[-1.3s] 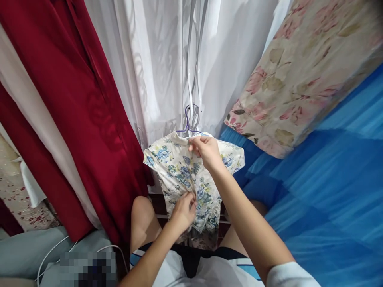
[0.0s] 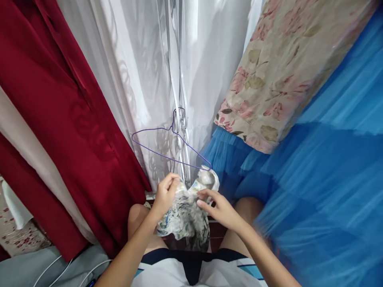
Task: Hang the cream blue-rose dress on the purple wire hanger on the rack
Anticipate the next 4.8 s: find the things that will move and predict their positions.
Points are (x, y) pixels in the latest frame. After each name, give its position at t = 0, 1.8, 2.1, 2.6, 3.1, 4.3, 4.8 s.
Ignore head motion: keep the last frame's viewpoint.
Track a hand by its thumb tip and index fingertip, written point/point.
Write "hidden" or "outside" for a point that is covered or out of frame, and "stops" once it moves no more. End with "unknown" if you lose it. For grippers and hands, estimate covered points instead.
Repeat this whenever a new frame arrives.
cream blue-rose dress: (189, 211) (187, 193) (186, 185) (136, 236) (183, 179) (197, 187) (192, 183)
purple wire hanger: (172, 143) (174, 138) (163, 130) (155, 181) (188, 123) (186, 139) (186, 139)
left hand: (178, 181)/(179, 183) (149, 146)/(150, 146) (148, 145)/(150, 143) unknown
right hand: (200, 203)/(200, 199) (225, 153)/(213, 155) (219, 133)/(212, 139) (187, 202)/(187, 165) (221, 153)/(223, 130) (193, 212)/(195, 220) (194, 153)/(194, 158)

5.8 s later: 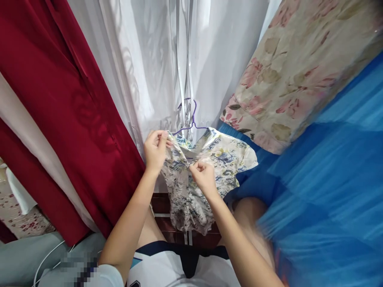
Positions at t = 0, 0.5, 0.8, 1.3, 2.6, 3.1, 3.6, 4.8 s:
cream blue-rose dress: (196, 177) (198, 187) (213, 186) (238, 192) (194, 185) (212, 186) (190, 187) hidden
left hand: (167, 133)/(168, 136) (156, 165)/(156, 170) (191, 176)/(195, 179) (230, 190)/(235, 200) (170, 143)/(170, 142) (157, 148)/(156, 150) (141, 154)/(144, 153) unknown
right hand: (191, 169)/(196, 175) (201, 187)/(201, 193) (222, 191)/(217, 185) (247, 198)/(233, 204) (236, 151)/(239, 138) unknown

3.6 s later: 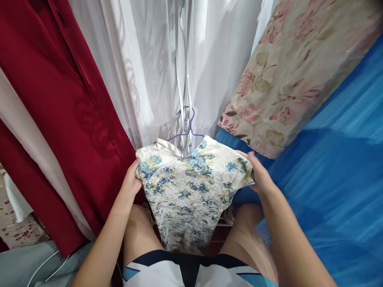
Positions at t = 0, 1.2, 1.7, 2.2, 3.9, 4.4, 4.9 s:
cream blue-rose dress: (190, 191) hidden (178, 197) (169, 189) (176, 181) (192, 205) (201, 227)
purple wire hanger: (190, 137) hidden hidden (181, 141) stops
right hand: (234, 154)/(225, 153) (224, 241)/(203, 238) (200, 203)/(197, 208) (178, 206)/(181, 215) (178, 173)/(183, 181) (198, 195)/(198, 202) (208, 199)/(203, 202)

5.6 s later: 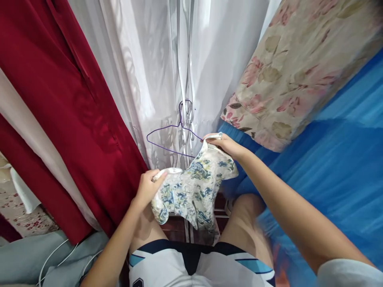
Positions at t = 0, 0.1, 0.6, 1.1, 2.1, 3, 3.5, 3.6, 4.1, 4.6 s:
cream blue-rose dress: (194, 190) (194, 184) (191, 183) (195, 181) (193, 185) (188, 184) (187, 186) (186, 187) (206, 176) (201, 178)
purple wire hanger: (180, 138) (182, 139) (182, 136) (175, 125) (212, 135) (198, 136) stops
left hand: (166, 176)/(159, 184) (153, 172)/(152, 174) (151, 132)/(148, 126) (153, 138)/(156, 135) unknown
right hand: (207, 141)/(204, 141) (208, 145)/(205, 143) (216, 146)/(209, 139) (237, 127)/(229, 133) (232, 164)/(239, 144) (188, 189)/(190, 197) (192, 190)/(190, 198) (194, 192)/(193, 200) (204, 180)/(203, 189) (206, 140)/(202, 146)

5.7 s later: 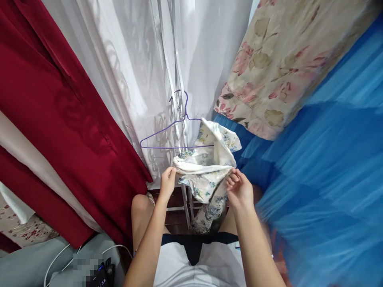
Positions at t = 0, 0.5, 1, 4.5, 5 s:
cream blue-rose dress: (208, 174) (198, 204) (215, 199) hidden hidden
left hand: (176, 168)/(178, 171) (198, 167)/(202, 170) (196, 218)/(195, 215) unknown
right hand: (232, 169)/(230, 173) (198, 190)/(197, 189) (216, 168)/(212, 168) outside/(224, 241) (227, 240)/(202, 228)

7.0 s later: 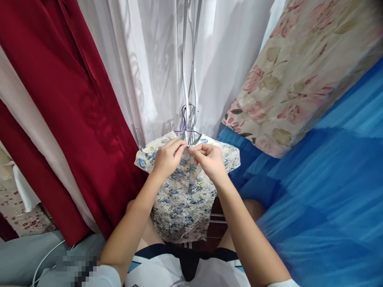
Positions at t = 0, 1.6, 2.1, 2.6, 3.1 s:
cream blue-rose dress: (186, 185) (188, 186) (199, 193) (232, 216) (193, 191)
left hand: (185, 148)/(188, 146) (157, 159)/(161, 166) (211, 180)/(214, 182) (217, 215)/(209, 214) (150, 170)/(153, 171)
right hand: (189, 148)/(193, 155) (196, 175)/(202, 184) (202, 198)/(193, 191) (244, 201)/(249, 206) (204, 146)/(204, 142)

